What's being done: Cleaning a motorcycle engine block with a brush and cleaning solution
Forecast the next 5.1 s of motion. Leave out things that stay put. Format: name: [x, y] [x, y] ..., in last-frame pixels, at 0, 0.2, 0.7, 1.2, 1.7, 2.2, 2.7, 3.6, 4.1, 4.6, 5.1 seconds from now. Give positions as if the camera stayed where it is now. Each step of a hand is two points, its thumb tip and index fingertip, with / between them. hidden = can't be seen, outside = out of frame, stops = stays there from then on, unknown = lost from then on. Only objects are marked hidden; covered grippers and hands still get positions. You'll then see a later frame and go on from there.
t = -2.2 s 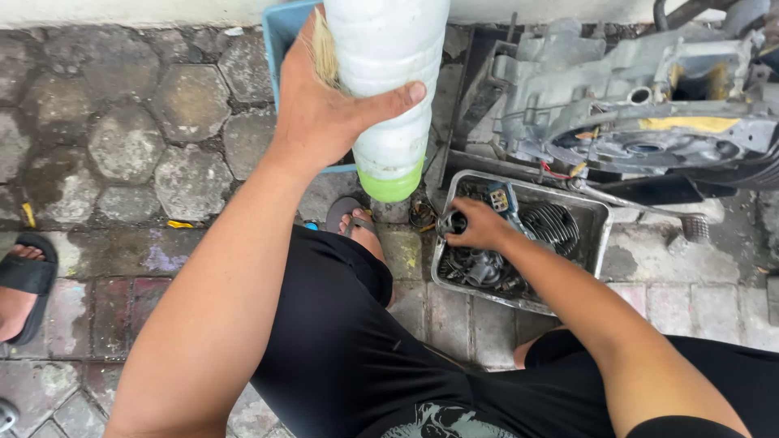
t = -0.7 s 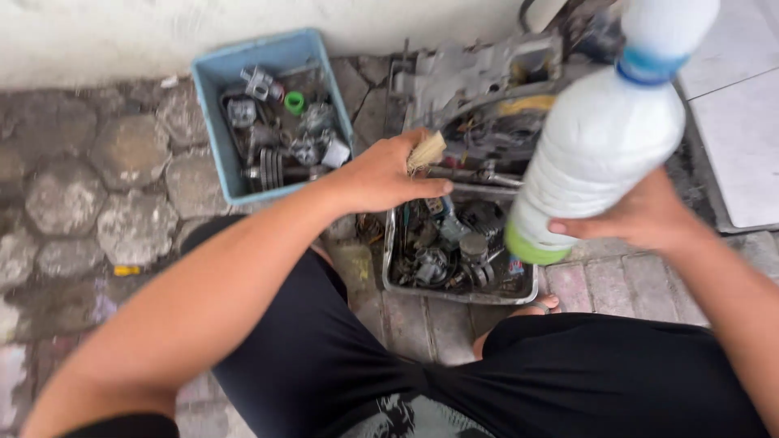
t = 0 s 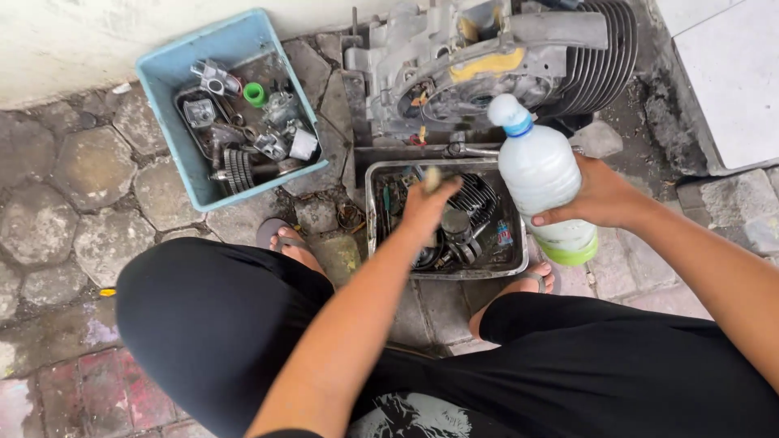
clear plastic bottle with blue cap and green soapy liquid: [544, 183] [536, 177] [515, 191] [528, 200] [520, 211] [519, 217] [510, 216] [502, 222] [530, 225] [514, 216] [519, 209]
paintbrush with wooden black-tipped handle: [430, 185] [463, 185] [469, 173] [488, 171] [477, 180] [476, 179] [465, 181] [446, 202] [487, 194] [463, 198] [471, 187]
left hand: [460, 181]/[456, 184] [506, 188]/[485, 165] [522, 169]/[497, 166] [538, 176]/[508, 174] [520, 178]/[501, 181] [514, 181]/[501, 186] [504, 179]/[493, 185] [487, 192]/[476, 197] [535, 194]/[509, 200] [507, 190]/[485, 193] [517, 180]/[493, 184]
right hand: [537, 222]/[541, 160] [518, 216]/[535, 161] [493, 206]/[514, 182] [498, 203]/[519, 194] [497, 205]/[516, 198] [494, 202]/[515, 200] [486, 202]/[505, 198] [472, 218]/[495, 204] [507, 216]/[528, 215] [486, 216]/[516, 209] [494, 207]/[519, 200]

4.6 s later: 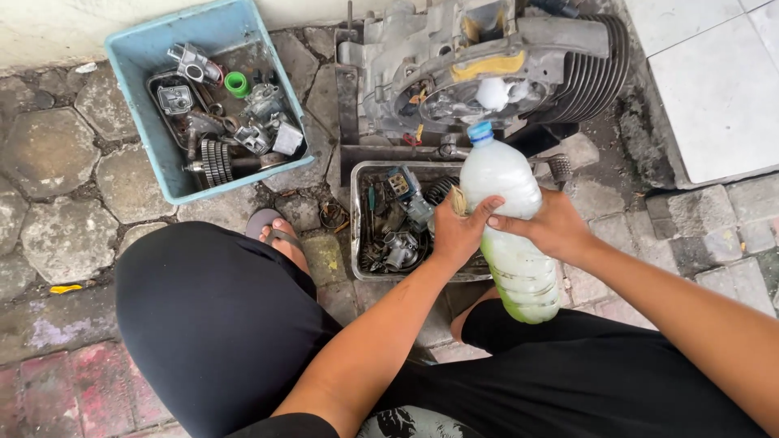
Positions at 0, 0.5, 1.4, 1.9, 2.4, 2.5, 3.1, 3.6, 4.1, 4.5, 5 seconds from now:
clear plastic bottle with blue cap and green soapy liquid: [509, 223] [515, 218] [498, 202] [522, 195] [522, 189] [520, 186] [517, 196] [559, 183] [595, 229] [557, 213] [557, 213]
paintbrush with wooden black-tipped handle: [458, 202] [466, 191] [446, 191] [465, 170] hidden hidden hidden [484, 202] [498, 259] [518, 237] [520, 224]
left hand: [503, 196]/[480, 198] [514, 186]/[488, 189] [488, 194]/[480, 185] [487, 203]/[502, 134] [468, 176]/[508, 141] [467, 170]/[503, 144] [459, 160]/[502, 167] [523, 232]/[511, 200] [521, 251]/[515, 247] [542, 217]/[513, 206] [538, 202]/[533, 200]
right hand: [481, 221]/[510, 216] [490, 212]/[513, 206] [471, 217]/[495, 197] [477, 240]/[509, 164] [487, 215]/[516, 155] [489, 212]/[516, 152] [497, 203]/[510, 171] [548, 196]/[561, 153] [596, 244]/[622, 189] [566, 245]/[582, 221] [605, 234]/[626, 188]

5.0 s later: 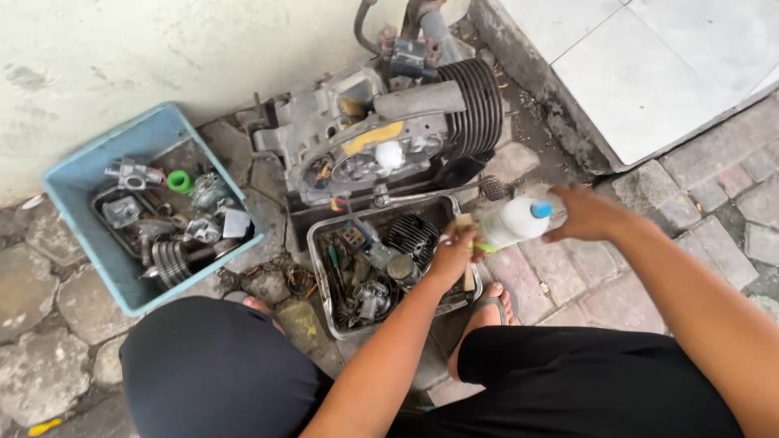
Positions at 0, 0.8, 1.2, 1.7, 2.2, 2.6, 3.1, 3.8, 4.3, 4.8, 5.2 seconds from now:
paintbrush with wooden black-tipped handle: [466, 252] [525, 175] [441, 222] [394, 202] [401, 218] [404, 214] [411, 207] [391, 215] [375, 218] [380, 220] [402, 213]
left hand: [476, 229]/[472, 226] [458, 151]/[492, 150] [353, 264]/[329, 250] [336, 235]/[332, 222] [318, 230]/[320, 222] [315, 225]/[313, 220] [329, 226]/[317, 226] [333, 229]/[323, 222] [324, 235]/[317, 227] [311, 240]/[299, 235] [327, 238]/[307, 234]
right hand: [538, 247]/[548, 197] [479, 176]/[476, 166] [420, 233]/[412, 220] [381, 199]/[391, 199] [400, 203]/[408, 203] [401, 198]/[409, 200] [408, 198]/[414, 209] [381, 199]/[382, 206] [365, 202]/[369, 211] [391, 207]/[394, 209] [389, 192]/[390, 198]

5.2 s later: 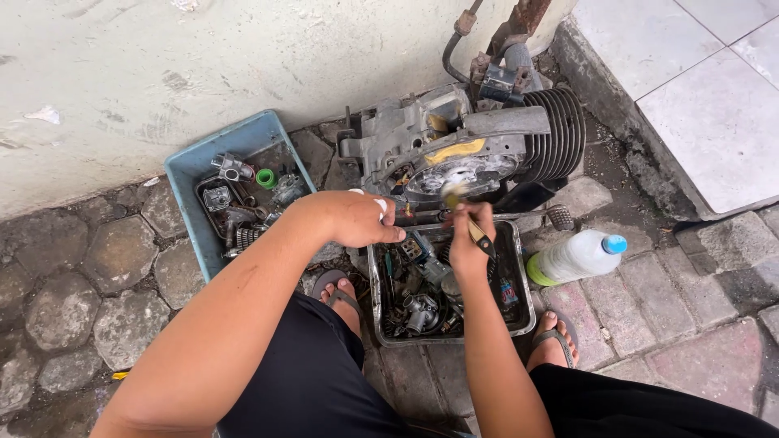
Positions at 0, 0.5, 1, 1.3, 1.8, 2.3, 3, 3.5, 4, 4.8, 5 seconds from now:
paintbrush with wooden black-tipped handle: [470, 224] [486, 221] [464, 220] [460, 221] [461, 221] [472, 221] [445, 219] [439, 214] [451, 204] [482, 224] [478, 219]
right hand: [461, 203]/[460, 209] [487, 203]/[482, 210] [463, 206]/[464, 209] [457, 207]/[454, 209] [456, 204]/[454, 207] [473, 202]/[475, 199] [444, 202]/[440, 207] [429, 198]/[424, 201] [443, 202]/[441, 201] [481, 216]/[481, 212] [475, 203]/[482, 204]

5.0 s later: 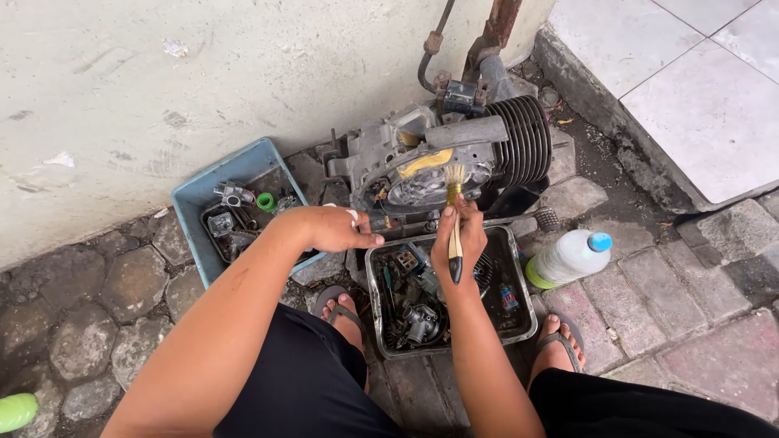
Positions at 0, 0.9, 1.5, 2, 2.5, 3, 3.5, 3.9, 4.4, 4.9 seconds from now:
paintbrush with wooden black-tipped handle: [454, 225] [420, 236] [479, 221] [442, 229] [447, 229] [443, 233] [451, 231] [447, 231] [485, 226] [453, 230]
left hand: [386, 243]/[361, 244] [384, 242]/[359, 240] [382, 239]/[360, 239] [393, 236]/[373, 234] [384, 231]/[372, 230] [384, 227]/[369, 229] [423, 160]/[405, 157] [421, 154]/[410, 172] [417, 157]/[394, 175] [419, 156]/[399, 175]
right hand: [449, 211]/[457, 211] [413, 219]/[411, 221] [480, 213]/[478, 206] [430, 208]/[418, 212] [441, 212]/[434, 206] [440, 219]/[437, 215] [454, 220]/[448, 212] [450, 220]/[446, 210] [487, 208]/[483, 205] [449, 213]/[449, 213]

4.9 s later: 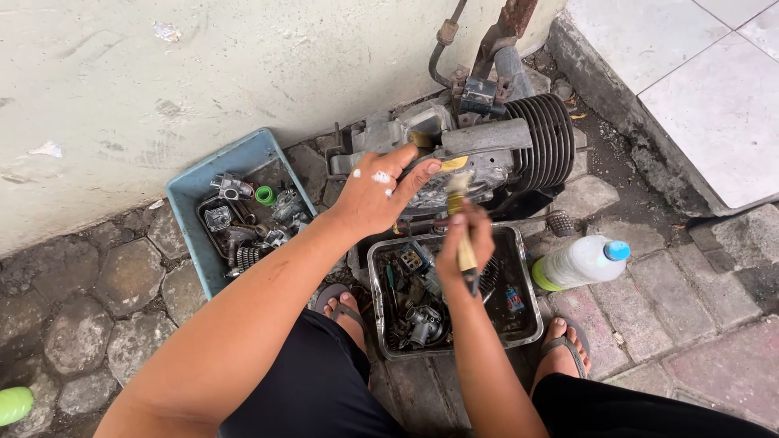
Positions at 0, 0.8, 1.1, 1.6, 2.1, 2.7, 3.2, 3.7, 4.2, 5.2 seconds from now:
paintbrush with wooden black-tipped handle: [463, 234] [462, 237] [452, 230] [493, 226] [470, 228] [430, 216] [444, 215] [410, 223] [402, 238] [458, 228]
right hand: [459, 216]/[459, 215] [457, 217]/[455, 218] [453, 213]/[449, 217] [501, 208]/[500, 204] [467, 211]/[466, 211] [453, 208]/[443, 206] [436, 215]/[453, 207] [415, 219]/[411, 215] [405, 229]/[401, 216] [454, 237]/[454, 239]

